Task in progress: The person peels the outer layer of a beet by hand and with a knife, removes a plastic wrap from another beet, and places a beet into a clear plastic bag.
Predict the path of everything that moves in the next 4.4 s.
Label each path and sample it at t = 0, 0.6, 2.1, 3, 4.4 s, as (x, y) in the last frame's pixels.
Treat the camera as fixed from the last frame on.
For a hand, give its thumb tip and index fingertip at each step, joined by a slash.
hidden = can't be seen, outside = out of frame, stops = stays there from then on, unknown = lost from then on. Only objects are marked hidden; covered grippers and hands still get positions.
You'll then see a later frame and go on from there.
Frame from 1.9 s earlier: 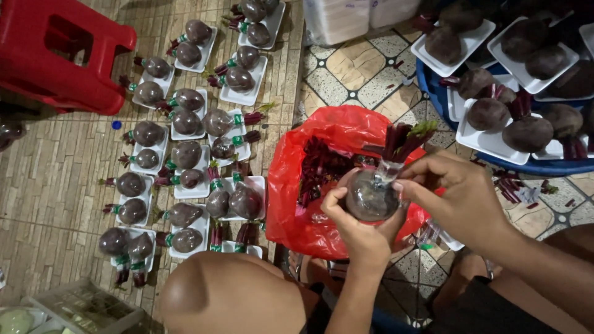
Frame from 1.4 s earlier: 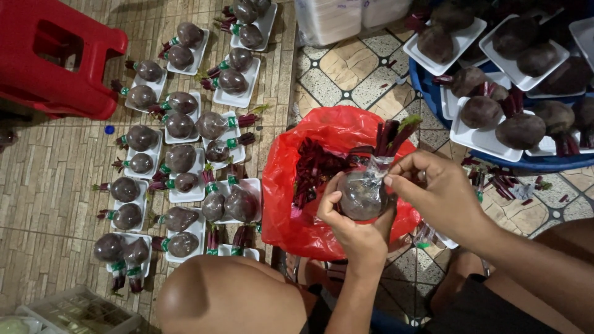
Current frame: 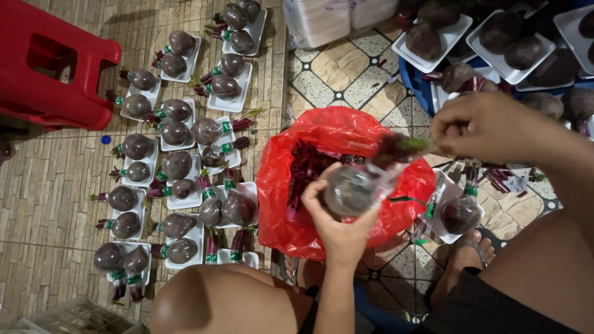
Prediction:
beet with stalks: (351, 189) (338, 185) (399, 202) (348, 186) (353, 184)
clear plastic wrap: (369, 184) (370, 190) (420, 191) (365, 181) (357, 180)
left hand: (379, 207)/(330, 181) (367, 189)/(318, 179) (411, 230)/(383, 185) (372, 204)/(329, 181) (392, 200)/(334, 178)
right hand: (446, 144)/(442, 153) (399, 264)/(390, 256) (447, 132)/(435, 135) (411, 162)/(400, 153) (377, 182)/(388, 178)

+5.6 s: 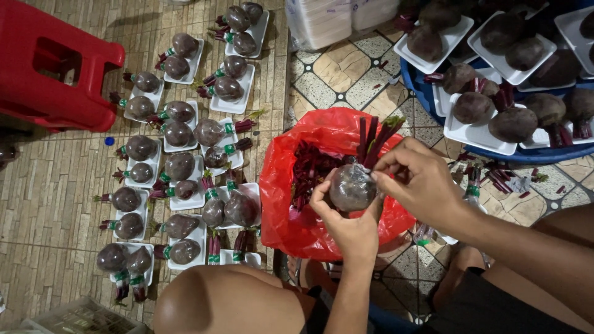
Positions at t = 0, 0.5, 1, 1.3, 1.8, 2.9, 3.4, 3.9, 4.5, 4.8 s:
beet with stalks: (353, 186) (353, 187) (346, 186) (350, 187) (348, 187) (352, 204) (360, 185) (351, 178) (374, 177) (375, 179)
clear plastic wrap: (356, 181) (357, 180) (351, 179) (354, 181) (352, 181) (364, 193) (357, 177) (352, 179) (367, 180) (367, 173)
left hand: (385, 191)/(328, 186) (384, 189)/(333, 186) (376, 190)/(327, 185) (378, 191)/(334, 186) (377, 189)/(327, 184) (320, 194)/(363, 179) (345, 195)/(348, 170) (364, 192)/(331, 171) (388, 207)/(350, 176) (383, 201)/(356, 181)
right hand: (376, 180)/(378, 173) (373, 172)/(374, 165) (377, 178)/(381, 176) (373, 171)/(378, 166) (376, 181)/(386, 180) (405, 126)/(406, 120) (386, 171)/(388, 170) (376, 221)/(375, 221) (392, 159)/(407, 145) (385, 175)/(402, 182)

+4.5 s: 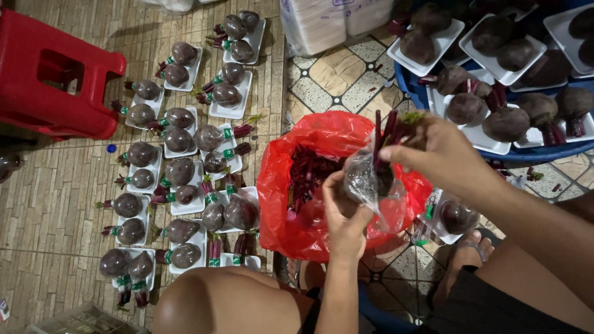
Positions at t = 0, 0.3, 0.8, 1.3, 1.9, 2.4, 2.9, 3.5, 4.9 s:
beet with stalks: (368, 176) (369, 179) (370, 178) (365, 176) (368, 189) (374, 197) (403, 208) (385, 205) (349, 211)
clear plastic wrap: (364, 181) (365, 174) (350, 168) (341, 173) (305, 183) stops
green and gray utility knife: (429, 212) (429, 212) (429, 212) (429, 212) (429, 212) (429, 212) (436, 206) (432, 212) (386, 224)
left hand: (382, 206)/(346, 177) (377, 200)/(351, 181) (350, 190)/(344, 192) (329, 191)/(327, 186) (365, 205)/(342, 172) (358, 185)/(372, 190) (381, 186)/(414, 204) (361, 186)/(386, 194) (322, 198)/(339, 191)
right hand: (384, 159)/(399, 145) (378, 175)/(396, 181) (378, 173)/(381, 163) (389, 150)/(390, 146) (376, 167)/(384, 162) (439, 151)/(435, 144) (415, 219)/(426, 214) (412, 220)/(431, 206) (389, 230)/(373, 183)

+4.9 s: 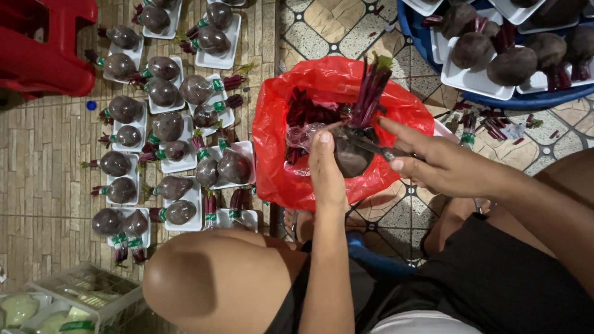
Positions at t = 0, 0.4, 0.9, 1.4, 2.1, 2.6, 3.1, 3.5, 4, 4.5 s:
beet with stalks: (352, 150) (351, 150) (352, 150) (354, 148) (342, 143) (343, 145) (344, 148) (346, 150) (339, 149) (331, 136)
green and gray utility knife: (394, 154) (392, 147) (391, 140) (391, 134) (392, 129) (384, 135) (385, 133) (387, 131) (393, 127) (382, 136)
left hand: (324, 135)/(341, 130) (324, 133)/(342, 125) (332, 132)/(347, 121) (326, 135)/(338, 126) (325, 131)/(333, 127) (330, 130)/(337, 127) (324, 127)/(346, 141) (322, 127)/(353, 143) (309, 132)/(355, 139) (348, 137)/(313, 118)
right hand: (395, 164)/(378, 120) (393, 162)/(375, 118) (390, 154)/(374, 114) (387, 148)/(370, 109) (395, 137)/(369, 108) (387, 143)/(371, 109) (388, 143)/(370, 110) (386, 142)/(370, 111) (396, 141)/(365, 117) (386, 146)/(367, 105)

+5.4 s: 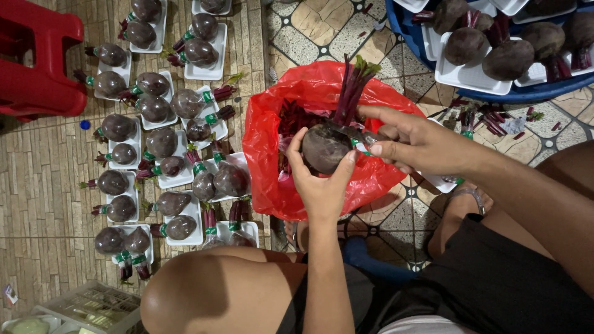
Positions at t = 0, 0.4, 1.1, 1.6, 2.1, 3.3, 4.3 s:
beet with stalks: (326, 148) (327, 149) (335, 151) (331, 150) (323, 150) (333, 156) (335, 165)
green and gray utility knife: (376, 141) (375, 141) (381, 139) (369, 144) (373, 146) (386, 156) (388, 157)
left hand: (358, 153)/(306, 129) (356, 154)/(309, 130) (357, 155)/(322, 133) (364, 149)/(306, 136) (358, 148)/(301, 139) (309, 146)/(330, 145) (318, 154)/(343, 161)
right hand: (378, 147)/(357, 108) (377, 149)/(359, 108) (381, 144)/(361, 109) (369, 152)/(355, 108) (367, 148)/(345, 121) (374, 139)/(350, 118) (379, 153)/(356, 122)

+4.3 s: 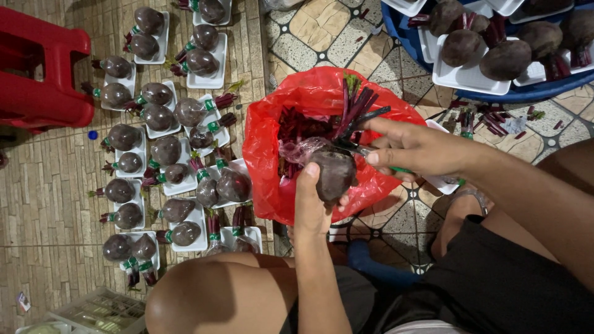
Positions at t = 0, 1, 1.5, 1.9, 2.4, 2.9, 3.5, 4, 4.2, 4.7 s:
beet with stalks: (331, 171) (325, 163) (330, 158) (332, 155) (331, 157) (329, 161) (327, 162) (330, 164) (328, 161) (320, 153)
green and gray utility knife: (382, 161) (385, 160) (387, 168) (390, 163) (392, 164) (392, 164) (381, 158) (381, 154) (384, 160) (405, 179)
left hand: (314, 161)/(340, 166) (317, 162)/(316, 148) (334, 163)/(312, 138) (342, 164)/(313, 131) (323, 159)/(308, 133) (315, 157)/(324, 147) (314, 156)/(323, 146) (325, 160)/(321, 139) (325, 159)/(312, 138) (344, 158)/(294, 139)
right hand: (373, 158)/(350, 127) (374, 152)/(347, 121) (366, 152)/(343, 118) (371, 141)/(343, 118) (372, 145)/(342, 123) (374, 154)/(348, 119) (373, 157)/(347, 120) (373, 155)/(350, 118) (377, 152)/(349, 124) (370, 148)/(340, 132)

